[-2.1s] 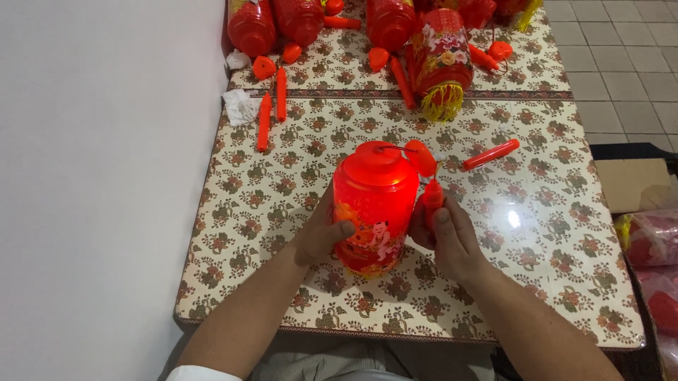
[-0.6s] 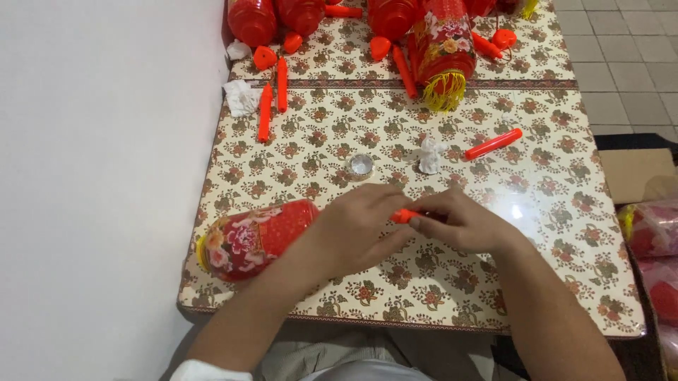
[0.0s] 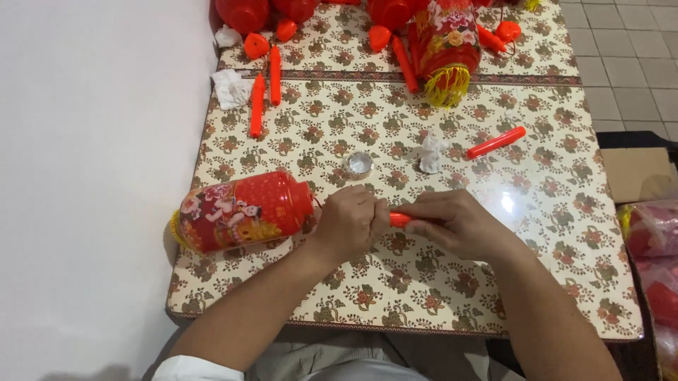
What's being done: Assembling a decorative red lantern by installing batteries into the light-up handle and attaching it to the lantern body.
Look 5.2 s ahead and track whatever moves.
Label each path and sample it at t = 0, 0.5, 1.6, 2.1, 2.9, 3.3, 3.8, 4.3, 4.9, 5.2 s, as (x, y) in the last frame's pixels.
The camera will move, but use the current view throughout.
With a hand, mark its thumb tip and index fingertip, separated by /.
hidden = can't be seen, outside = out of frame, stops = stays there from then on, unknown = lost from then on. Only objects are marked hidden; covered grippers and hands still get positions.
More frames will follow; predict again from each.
red handle tube: (407, 220) (415, 214) (412, 215) (415, 212) (428, 194) (421, 206) (437, 193) (470, 180) (420, 194) (410, 169)
blue and silver battery: hidden hidden hidden hidden (393, 193) (380, 202) (385, 224) (380, 215) (373, 202) (343, 178)
black and copper battery: hidden hidden hidden hidden hidden hidden hidden (399, 200) (393, 189) (382, 168)
left hand: (386, 204)/(371, 225) (374, 192)/(365, 219) (377, 192)/(364, 221) (376, 185)/(366, 219) (391, 228)/(374, 231) (370, 185)/(395, 191) (389, 199)/(405, 212) (391, 201)/(399, 220) (389, 203)/(397, 197) (349, 173)/(358, 158)
right hand: (404, 226)/(391, 213) (404, 223)/(402, 196) (405, 216)/(397, 207) (398, 219)/(398, 198) (416, 204)/(417, 188) (409, 212)/(406, 197) (433, 201)/(459, 150) (474, 184)/(513, 135) (397, 199)/(395, 185) (386, 172)/(389, 159)

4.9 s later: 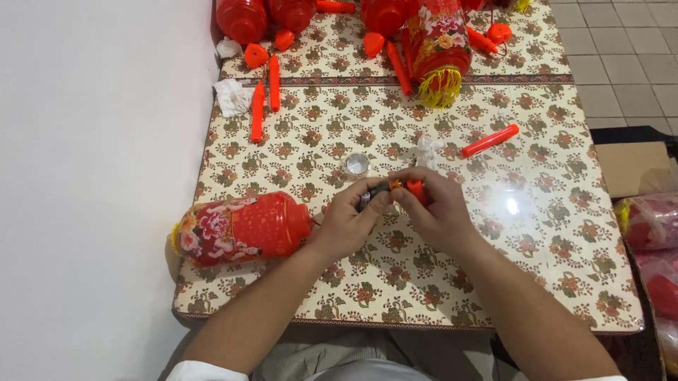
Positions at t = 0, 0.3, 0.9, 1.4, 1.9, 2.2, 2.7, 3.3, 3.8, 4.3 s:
red handle tube: (416, 190) (407, 167) (373, 156) (377, 157) (451, 189) (451, 187) (430, 194) (422, 202) (421, 207) (418, 210)
red handle cap: (384, 190) (384, 190) (384, 190) (384, 190) (384, 190) (385, 186) (391, 202) (381, 202) (379, 205) (381, 209)
blue and silver battery: (369, 197) (340, 175) (345, 161) (352, 157) stops
black and copper battery: (389, 185) (378, 166) (360, 156) stops
left hand: (385, 199)/(394, 194) (346, 171)/(355, 157) (357, 166)/(347, 143) (355, 163)/(353, 146) (353, 170)/(352, 145) (379, 195)/(380, 179) (389, 211)/(389, 199) (390, 214)/(390, 197) (396, 212)/(393, 202) (395, 211)/(394, 201)
right hand: (394, 195)/(392, 182) (383, 171)/(385, 158) (363, 161)/(357, 149) (371, 160)/(361, 136) (435, 160)/(420, 167) (461, 156)/(445, 169) (441, 204)/(436, 188) (424, 211)/(411, 200) (415, 223)/(409, 207) (415, 222)/(411, 209)

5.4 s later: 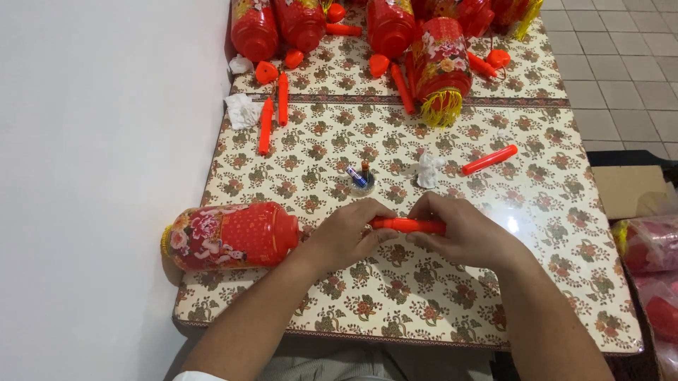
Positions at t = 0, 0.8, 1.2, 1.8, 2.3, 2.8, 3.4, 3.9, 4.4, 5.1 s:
red handle tube: (417, 225) (410, 227) (418, 231) (417, 230) (416, 229) (416, 229) (409, 228) (415, 206) (419, 202) (421, 228)
red handle cap: (381, 223) (383, 226) (384, 228) (383, 228) (381, 227) (382, 227) (382, 227) (373, 208) (375, 207) (388, 212)
crumpled white tissue: (428, 169) (428, 169) (428, 169) (428, 169) (428, 169) (428, 169) (428, 169) (428, 169) (430, 185) (412, 215)
left hand: (394, 235)/(391, 219) (398, 236)/(394, 222) (398, 237)/(396, 226) (397, 238)/(395, 225) (397, 236)/(395, 223) (397, 234)/(394, 221) (398, 235)/(395, 222) (385, 216)/(381, 203) (382, 212)/(386, 198) (384, 216)/(392, 203)
right hand: (411, 237)/(413, 224) (410, 232)/(409, 235) (408, 242)/(410, 233) (412, 242)/(411, 231) (407, 240)/(408, 230) (406, 244)/(406, 223) (408, 231)/(403, 232) (459, 175)/(449, 162) (444, 206)/(426, 183) (419, 214)/(405, 208)

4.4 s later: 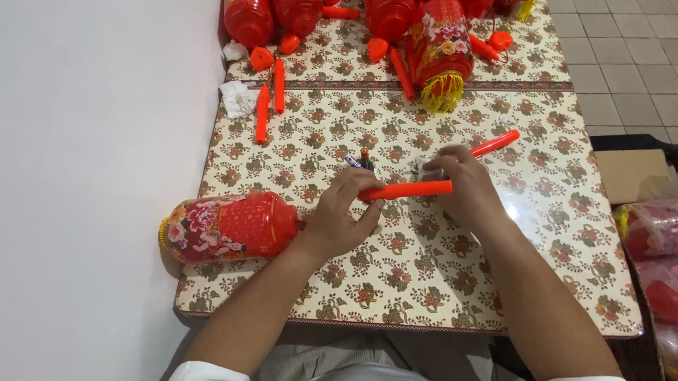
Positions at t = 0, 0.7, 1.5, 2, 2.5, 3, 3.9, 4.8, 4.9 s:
red handle tube: (418, 188) (420, 214) (393, 192) (405, 224) (395, 228) (384, 226) (376, 237) (388, 241) (391, 243)
red handle cap: (374, 194) (386, 198) (368, 180) (381, 194) (370, 187) (376, 191) stops
crumpled white tissue: (429, 170) (411, 201) (407, 190) (401, 196) (389, 205) (381, 239) (376, 236) (382, 220) (386, 215)
left hand: (381, 199)/(385, 184) (383, 203)/(391, 190) (368, 191)/(380, 178) (382, 196)/(395, 198) (361, 180)/(384, 181) (368, 187)/(389, 194) (366, 189)/(388, 199) (369, 192)/(388, 201) (374, 192)/(392, 196)
right hand: (443, 193)/(426, 169) (418, 200)/(404, 195) (405, 194)/(390, 186) (394, 204)/(383, 220) (396, 209)/(386, 193) (383, 243)/(381, 244) (382, 241)/(381, 241) (386, 230)/(383, 226) (388, 225)/(385, 217)

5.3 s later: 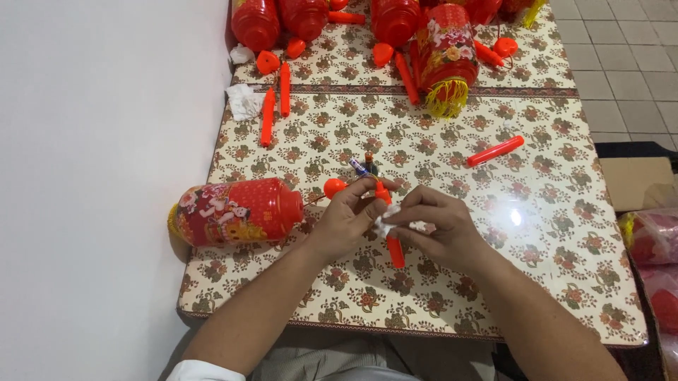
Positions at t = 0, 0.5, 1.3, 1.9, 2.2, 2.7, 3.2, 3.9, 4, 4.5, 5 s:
red handle tube: (393, 241) (393, 245) (395, 237) (393, 236) (390, 236) (402, 228) (391, 227) (388, 232) (391, 240) (386, 233) (383, 232)
crumpled white tissue: (387, 221) (389, 227) (392, 221) (389, 231) (386, 221) (401, 209) (390, 242) (385, 246) (385, 233) (383, 237) (385, 254)
left hand: (389, 205)/(397, 189) (385, 202)/(396, 192) (380, 202)/(395, 198) (379, 199)/(387, 194) (375, 192)/(374, 184) (375, 191)/(386, 174) (381, 204)/(381, 198) (375, 196)/(380, 197) (375, 194)/(380, 195) (370, 192)/(374, 192) (376, 193)/(381, 195)
right hand: (390, 229)/(389, 222) (392, 238)/(389, 231) (394, 227)/(392, 222) (395, 238)/(391, 236) (392, 230)/(385, 223) (404, 224)/(400, 208) (392, 248)/(393, 247) (389, 251)/(389, 251) (386, 239)/(386, 237) (386, 247)/(386, 245) (385, 265)/(384, 263)

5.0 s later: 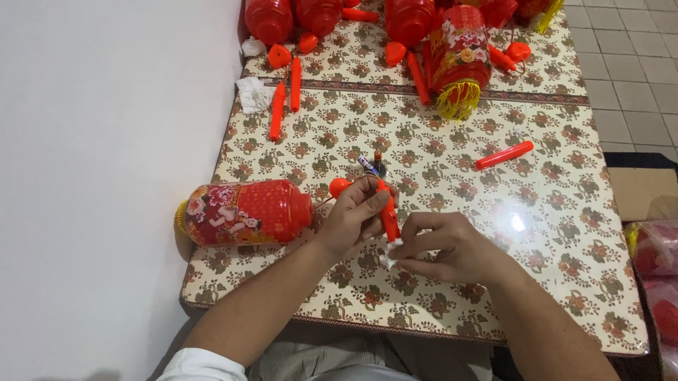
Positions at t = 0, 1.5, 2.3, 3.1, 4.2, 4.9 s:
red handle tube: (392, 230) (394, 233) (393, 227) (398, 220) (405, 224) (400, 238)
crumpled white tissue: (393, 252) (395, 230) (396, 245) (401, 221) (407, 207) (403, 205)
left hand: (387, 190)/(391, 194) (377, 184)/(395, 181) (375, 186)/(393, 180) (377, 187)/(386, 183) (383, 192)/(390, 187) (389, 195)/(396, 193)
right hand: (392, 263)/(392, 261) (399, 236)/(394, 231) (400, 247)/(397, 249) (409, 220)/(403, 219) (407, 213)/(405, 205) (414, 212)/(406, 216)

